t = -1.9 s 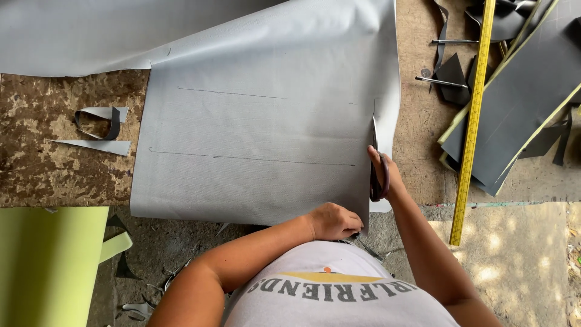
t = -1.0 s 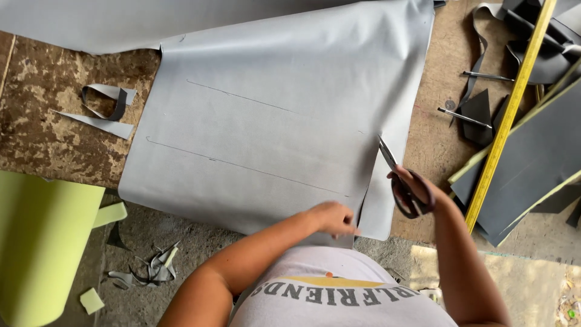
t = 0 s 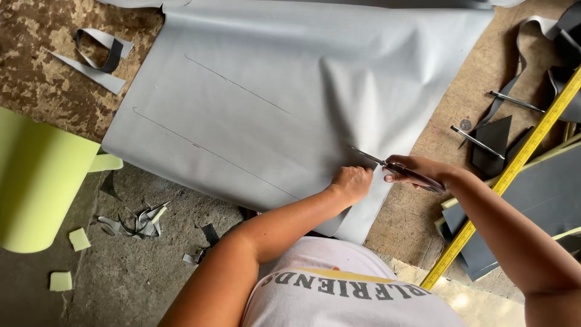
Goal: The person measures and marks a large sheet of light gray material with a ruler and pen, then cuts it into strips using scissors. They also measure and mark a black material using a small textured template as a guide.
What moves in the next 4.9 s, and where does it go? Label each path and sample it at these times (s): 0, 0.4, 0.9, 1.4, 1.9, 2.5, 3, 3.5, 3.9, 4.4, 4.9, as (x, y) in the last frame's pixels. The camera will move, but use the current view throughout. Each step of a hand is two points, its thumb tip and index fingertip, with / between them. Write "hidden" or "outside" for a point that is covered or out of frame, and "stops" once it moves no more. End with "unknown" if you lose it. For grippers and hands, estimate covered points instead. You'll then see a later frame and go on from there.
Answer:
large scissors with dark handles: (398, 169) (381, 178) (362, 172) (346, 162) (324, 151) (271, 134) (222, 114) (163, 89) (349, 42) (404, 195) (351, 227)
light gray strip with black reverse side: hidden hidden hidden hidden hidden hidden hidden (249, 176) (286, 173) (268, 74) (268, 89)
left hand: (362, 176)/(363, 179) (364, 193)/(367, 192) (367, 205)/(368, 205) (369, 214)/(370, 214) (369, 224)/(370, 226) (365, 237)/(357, 243) (370, 259)/(371, 261) (354, 253)/(366, 257) (297, 93)/(296, 112) (297, 76)/(294, 60) (320, 194)/(320, 169)
right hand: (384, 179)/(385, 173) (367, 185)/(370, 181) (348, 180)/(354, 177) (331, 172)/(339, 164) (310, 160)/(319, 154) (259, 145)/(276, 140) (208, 123)/(227, 120) (146, 99)/(173, 100) (333, 38)/(331, 45) (399, 184)/(393, 190) (347, 219)/(342, 235)

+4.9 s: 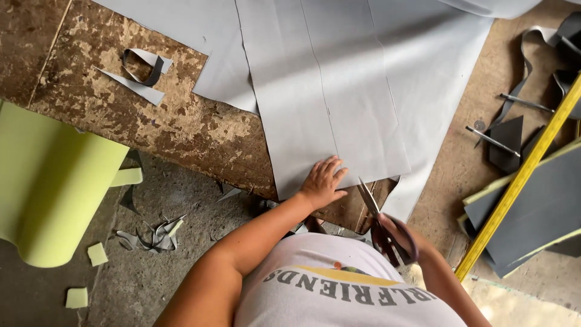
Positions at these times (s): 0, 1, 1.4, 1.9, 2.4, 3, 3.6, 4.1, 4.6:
large scissors with dark handles: (381, 223) (316, 235) (308, 234) (302, 227) (297, 213) (301, 191) (298, 172) (296, 153) (295, 130)
light gray strip with black reverse side: (295, 95) (276, 117) (271, 119) (265, 119) (262, 117) (260, 126) (250, 134) (240, 135) (239, 144)
left hand: (346, 194)/(346, 170) (298, 202)/(295, 209) (293, 204)/(291, 210) (283, 211)/(280, 218) (275, 218)/(271, 224) (268, 232)/(267, 235) (257, 243)/(254, 239) (239, 240)/(237, 235) (229, 248)/(230, 243)
right hand: (378, 214)/(372, 231) (306, 230)/(309, 234) (298, 229)/(302, 235) (293, 217)/(293, 224) (289, 204)/(290, 212) (293, 179)/(297, 191) (287, 151)/(293, 173) (285, 133)/(290, 153) (285, 107)/(287, 133)

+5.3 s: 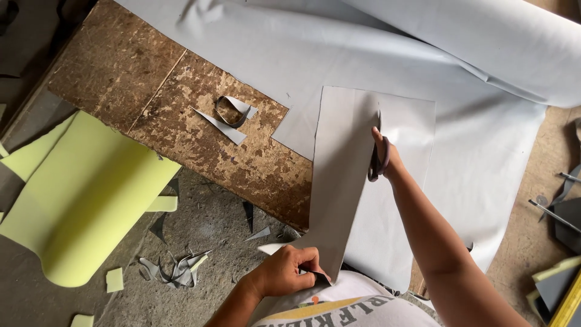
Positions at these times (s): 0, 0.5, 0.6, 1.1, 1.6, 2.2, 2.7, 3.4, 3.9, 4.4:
large scissors with dark handles: (379, 150) (380, 133) (382, 130) (389, 116) (397, 226) (402, 243) (423, 248) (416, 261) (396, 270) (373, 261)
light gray strip with black reverse side: (338, 182) (344, 178) (345, 181) (339, 192) (348, 204) (355, 248) (343, 250) (334, 252) (321, 252) (313, 270)
left hand: (319, 278)/(311, 275) (313, 274)/(310, 272) (312, 278)/(311, 274) (289, 273)/(292, 263) (311, 177)/(305, 177) (361, 251)/(370, 222) (343, 240)/(341, 241) (325, 225)/(325, 218) (328, 217)/(330, 213) (332, 235)/(333, 233)
right hand: (374, 128)/(371, 150) (374, 112)/(376, 135) (375, 107)/(375, 129) (381, 98)/(377, 114) (352, 230)/(384, 205) (361, 244)/(390, 227) (375, 239)/(410, 227) (369, 250)/(406, 239) (354, 265)/(379, 248) (350, 274)/(367, 246)

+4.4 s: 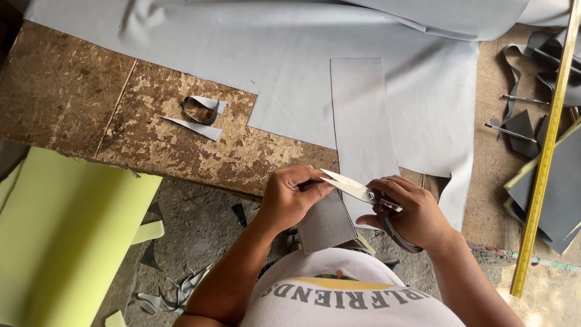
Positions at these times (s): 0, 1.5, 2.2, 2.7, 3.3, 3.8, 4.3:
large scissors with dark handles: (375, 200) (321, 211) (327, 197) (374, 184) (382, 178) (380, 180) (385, 185)
light gray strip with black reverse side: (325, 220) (174, 204) (298, 194) (310, 204) (318, 202) stops
left hand: (334, 184)/(334, 181) (103, 195)/(86, 181) (297, 202)/(291, 191) (307, 202)/(305, 195) (306, 193)/(302, 184) (302, 191)/(299, 183) (296, 184)/(297, 177)
right hand: (358, 219)/(367, 188) (318, 235)/(300, 211) (305, 206)/(317, 182) (338, 193)/(361, 174) (343, 186)/(367, 167) (343, 187)/(366, 167) (342, 197)/(367, 177)

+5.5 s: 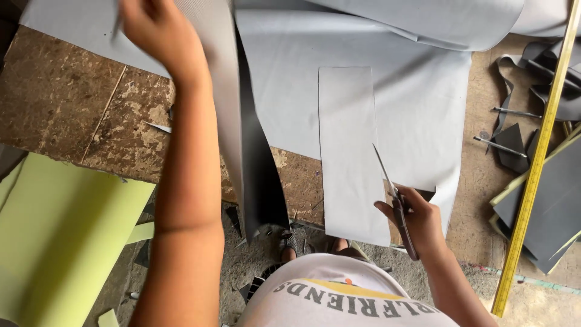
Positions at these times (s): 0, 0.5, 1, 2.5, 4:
large scissors with dark handles: (398, 204) (444, 213) (467, 218) (425, 205) (380, 223)
light gray strip with black reverse side: (238, 127) (276, 73) stops
light gray strip with black reverse side: (351, 154) (351, 154) (393, 199) (335, 212) (311, 235)
left hand: (233, 36)/(234, 41) (322, 219)/(361, 219) (384, 191)/(381, 203) (340, 181)/(340, 177) (332, 198)/(334, 195)
right hand: (379, 208)/(393, 194) (426, 213)/(440, 204) (454, 221)/(445, 210) (377, 204)/(411, 190) (360, 240)/(376, 208)

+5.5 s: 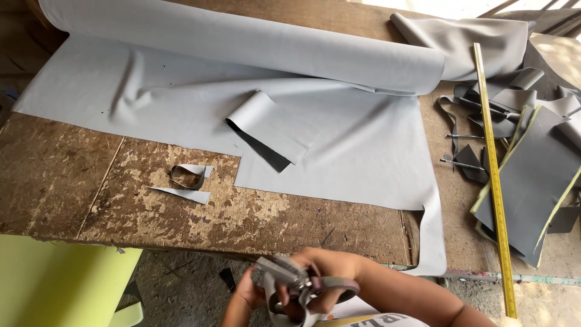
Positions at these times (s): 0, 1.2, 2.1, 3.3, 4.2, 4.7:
large scissors with dark handles: (304, 286) (355, 210) (361, 204) (388, 223) (280, 163) (373, 113)
light gray strip with black reverse side: (269, 130) (269, 130) (269, 130) (269, 130) (272, 115) (325, 115)
light gray strip with black reverse side: (283, 282) (312, 233) (313, 241) (358, 242) (344, 241) (371, 145)
left hand: (262, 263)/(278, 278) (304, 232)/(303, 218) (303, 233)/(295, 223) (353, 209)/(353, 215) (294, 218)/(296, 217) (339, 99)/(328, 101)
right hand: (313, 315)/(284, 300) (328, 227)/(344, 200) (332, 216)/(350, 196) (379, 240)/(382, 214) (275, 166)/(276, 154) (368, 121)/(371, 111)

